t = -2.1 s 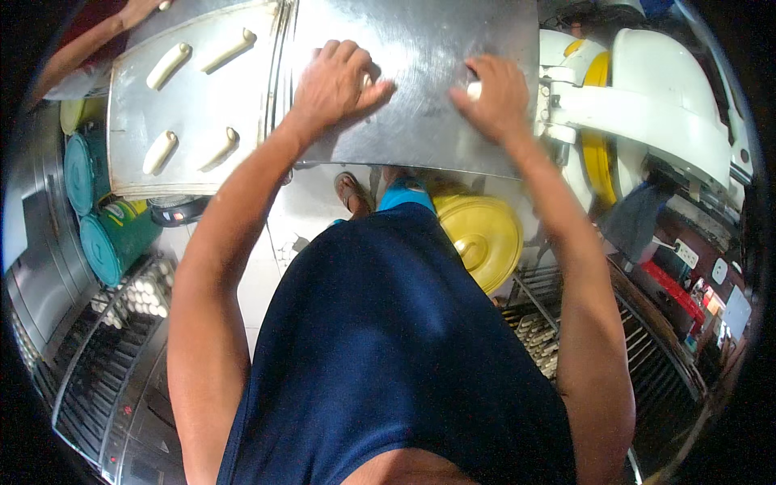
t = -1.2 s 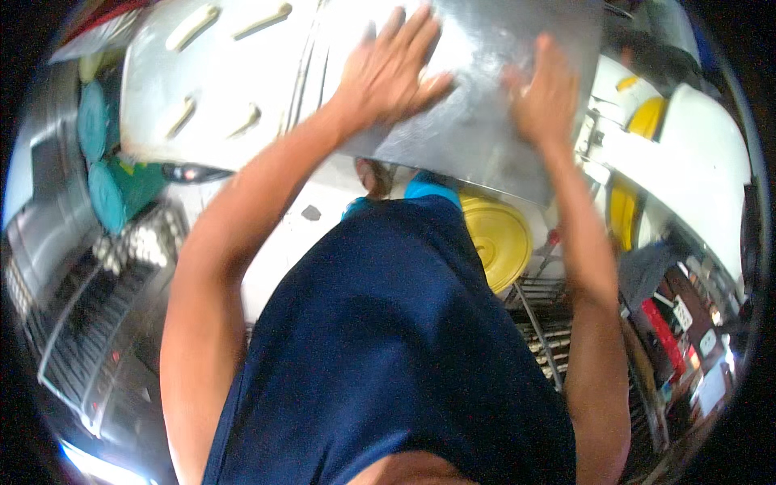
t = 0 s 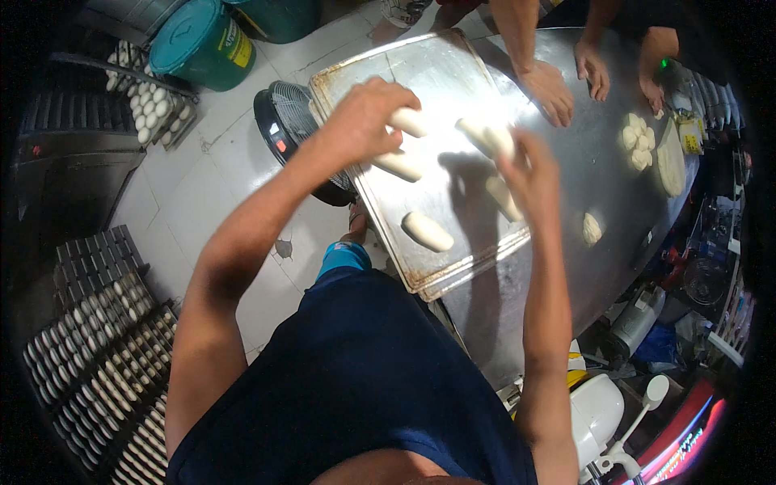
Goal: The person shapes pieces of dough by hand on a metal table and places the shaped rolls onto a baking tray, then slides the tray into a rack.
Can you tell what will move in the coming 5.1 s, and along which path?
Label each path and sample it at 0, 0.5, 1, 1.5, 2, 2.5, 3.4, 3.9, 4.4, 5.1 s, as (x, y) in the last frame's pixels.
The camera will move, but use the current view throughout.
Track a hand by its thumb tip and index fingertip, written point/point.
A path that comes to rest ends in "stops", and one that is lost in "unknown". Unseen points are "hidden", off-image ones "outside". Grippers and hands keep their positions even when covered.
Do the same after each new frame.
metal baking tray: (424, 164) (424, 164) (435, 146) (435, 147) (429, 151) (336, 197) (166, 313) (200, 384) (240, 419) (280, 431)
pale dough roll: (406, 121) (390, 108) (381, 93) (387, 87) (365, 96) (261, 162) (131, 336) (200, 427) (248, 452) (299, 452)
pale dough roll: (498, 141) (448, 77) (449, 74) (455, 74) (436, 78) (322, 114) (116, 303) (168, 408) (218, 442) (276, 450)
left hand: (396, 133)/(412, 106) (378, 115)/(395, 94) (369, 202)/(365, 187) (395, 224)/(382, 207) (372, 205)/(374, 211) (298, 264)/(310, 254) (187, 370)/(194, 363) (239, 413)/(240, 402) (273, 442)/(276, 432) (302, 438)/(301, 430)
right hand: (500, 156)/(510, 132) (455, 95)/(469, 71) (533, 155)/(536, 152) (530, 154)/(538, 156) (518, 150)/(529, 158) (433, 177)/(438, 172) (152, 260)/(166, 254) (150, 356)/(159, 348) (193, 401)/(202, 394) (250, 431)/(247, 421)

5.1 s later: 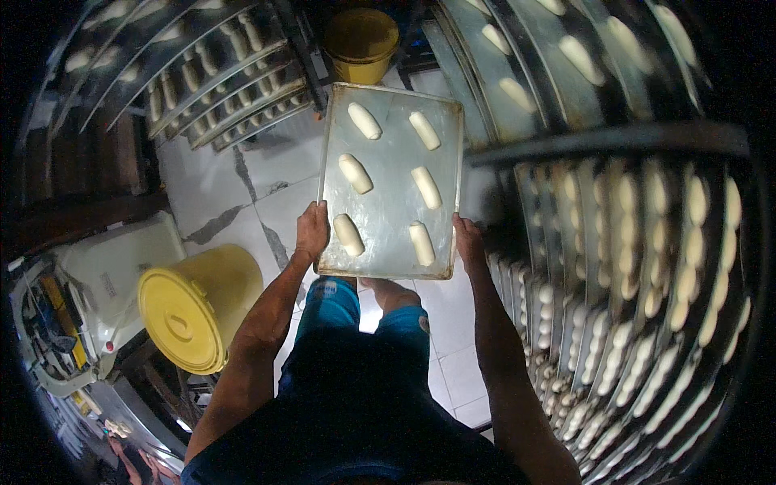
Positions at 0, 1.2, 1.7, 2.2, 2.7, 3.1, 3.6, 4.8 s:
metal baking tray: (390, 182) (398, 107) (437, 103) (451, 102) hidden hidden hidden hidden
pale dough roll: (364, 121) (370, 71) (424, 60) hidden hidden hidden hidden hidden
pale dough roll: (424, 130) (414, 63) hidden hidden hidden hidden hidden hidden
left hand: (321, 203)/(321, 216) (362, 135)/(367, 149) (437, 132)/(433, 131) (442, 139)/(438, 140) (376, 306)/(362, 292) outside unknown
right hand: (453, 213)/(453, 223) (434, 133)/(453, 126) (423, 251)/(431, 247) (419, 266)/(426, 257) (427, 275)/(432, 259) (422, 248)/(424, 226) (318, 351)/(315, 331) (139, 422)/(130, 426)

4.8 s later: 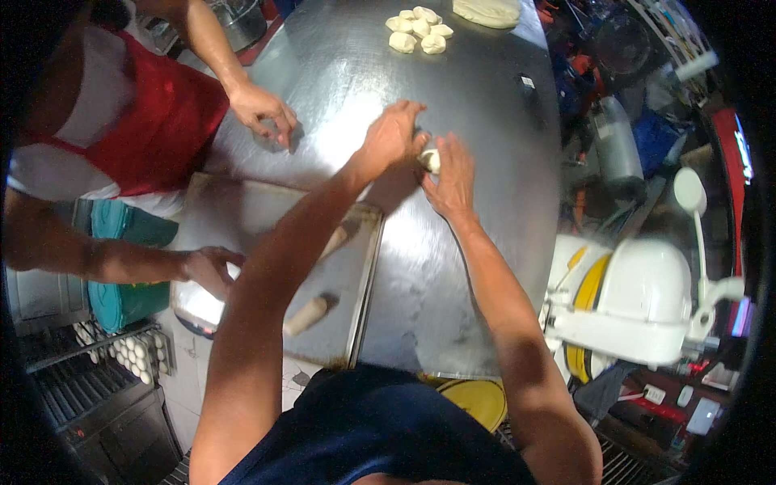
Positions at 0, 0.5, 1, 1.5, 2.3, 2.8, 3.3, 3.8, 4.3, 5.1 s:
pale dough piece: (430, 160) (430, 141) (452, 183) (464, 245) (476, 332) (484, 339) (481, 340) (487, 314) (513, 355) (507, 351)
pale dough piece: (403, 42) (392, 48) (430, 233) (428, 265) (425, 305) (425, 305) (431, 299) (442, 280) (406, 303) (402, 301)
pale dough roll: (336, 239) (336, 239) (336, 239) (336, 239) (336, 239) (315, 231) (322, 256) stops
left hand: (426, 135)/(421, 106) (394, 53)/(395, 45) (428, 233)/(427, 211) (462, 266)/(439, 222) (303, 317)/(305, 287) (304, 240)/(310, 208) (418, 312)/(423, 288) (457, 283)/(443, 240) (442, 262)/(432, 227) (447, 303)/(451, 267)
right hand: (428, 172)/(442, 141) (412, 181)/(419, 157) (440, 166)/(445, 157) (478, 273)/(504, 245) (472, 295)/(495, 270) (467, 300)/(489, 277) (465, 313)/(482, 288) (465, 274)/(487, 244) (497, 269)/(516, 247) (461, 298)/(478, 271)

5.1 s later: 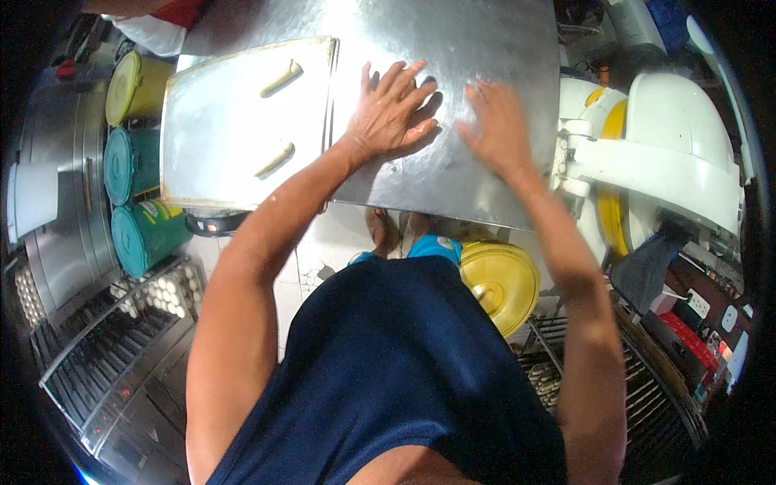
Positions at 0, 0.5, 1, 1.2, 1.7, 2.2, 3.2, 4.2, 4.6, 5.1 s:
pale dough piece: (498, 141) (496, 145) (480, 116) (481, 116) (483, 115) (483, 123) (488, 140) (499, 193) (501, 152) (507, 147)
pale dough piece: (381, 123) (383, 127) (383, 132) (387, 128) (387, 127) (388, 126) (408, 123) (396, 169) (410, 127) (410, 123)
left hand: (436, 123)/(433, 83) (436, 76)/(429, 64) (421, 95)/(409, 87) (424, 96)/(413, 77) (419, 101)/(410, 89) (419, 106)/(410, 92) (423, 129)/(405, 116) (410, 198)/(398, 148) (431, 121)/(411, 81) (428, 112)/(409, 70)
right hand: (454, 119)/(468, 87) (463, 84)/(472, 65) (460, 104)/(479, 108) (464, 103)/(480, 103) (463, 107)/(485, 110) (464, 120)/(484, 118) (463, 139)/(484, 133) (470, 223)/(502, 173) (461, 152)/(482, 113) (452, 138)/(478, 100)

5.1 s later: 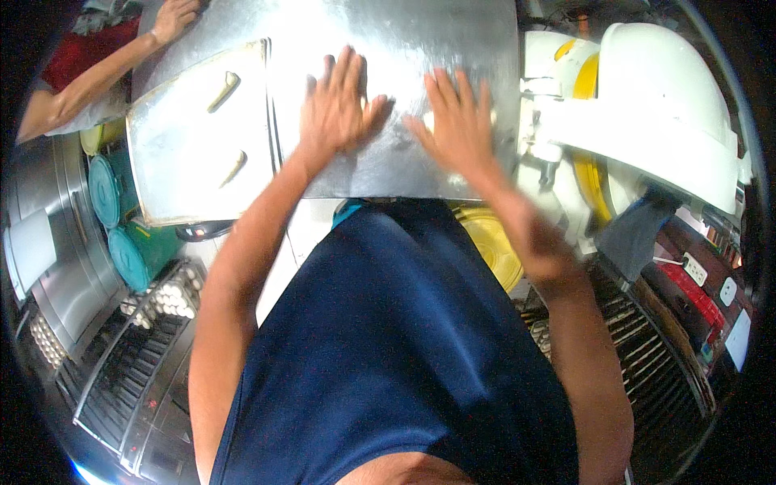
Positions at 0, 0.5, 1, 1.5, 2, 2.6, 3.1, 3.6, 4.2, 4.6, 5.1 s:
pale dough piece: (461, 120) (444, 113) (387, 85) (171, 125) (169, 124) (170, 118) stops
pale dough piece: (358, 105) (338, 111) (314, 119) (192, 173) (194, 175) (178, 182) stops
pale dough roll: (222, 91) (222, 91) (222, 91) (222, 91) (222, 91) (234, 81) (229, 83) stops
pale dough piece: hidden hidden outside outside outside outside (358, 20) (446, 54) (461, 66) (460, 93) (458, 127)
pale dough piece: hidden hidden outside outside outside outside outside outside (336, 57) (334, 76) (331, 100)
left hand: (380, 89)/(354, 49) (398, 88)/(366, 44) (308, 136)/(306, 107) (197, 178)/(184, 159) (200, 183)/(186, 165) (226, 91)/(206, 69) outside (379, 35)/(336, 5) (342, 85)/(332, 55) (370, 80)/(364, 48) (378, 90)/(365, 51)
right hand: (408, 112)/(432, 68) (416, 120)/(434, 67) (408, 93)/(398, 70) (191, 110)/(178, 100) (192, 110)/(180, 99) outside (376, 28)/(370, 8) (429, 59)/(449, 16) (453, 94)/(462, 57) (417, 67)/(432, 34) (416, 79)/(429, 43)

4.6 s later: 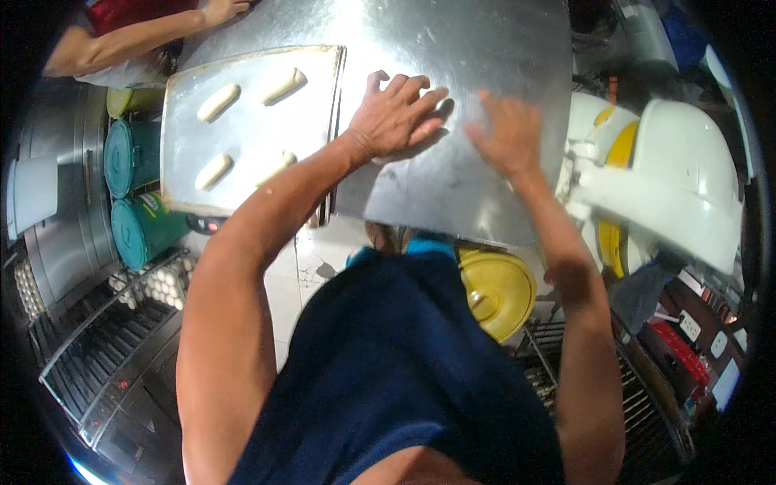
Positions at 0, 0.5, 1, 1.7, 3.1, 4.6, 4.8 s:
pale dough piece: (509, 143) (502, 174) (501, 160) (499, 140) (509, 171) (504, 182) (504, 177)
pale dough piece: (399, 104) (391, 126) (384, 148) (388, 148) (399, 145) hidden (399, 162)
left hand: (431, 116)/(430, 83) (435, 126)/(428, 86) (424, 132)/(416, 93) (423, 121)/(407, 106) (419, 158)/(402, 127) (420, 180)/(402, 148) (423, 170)/(406, 119)
right hand: (475, 111)/(492, 83) (471, 122)/(486, 91) (490, 134)/(495, 112) (479, 125)/(499, 132) (491, 170)/(510, 161) (487, 194)/(503, 160) (487, 171)/(504, 126)

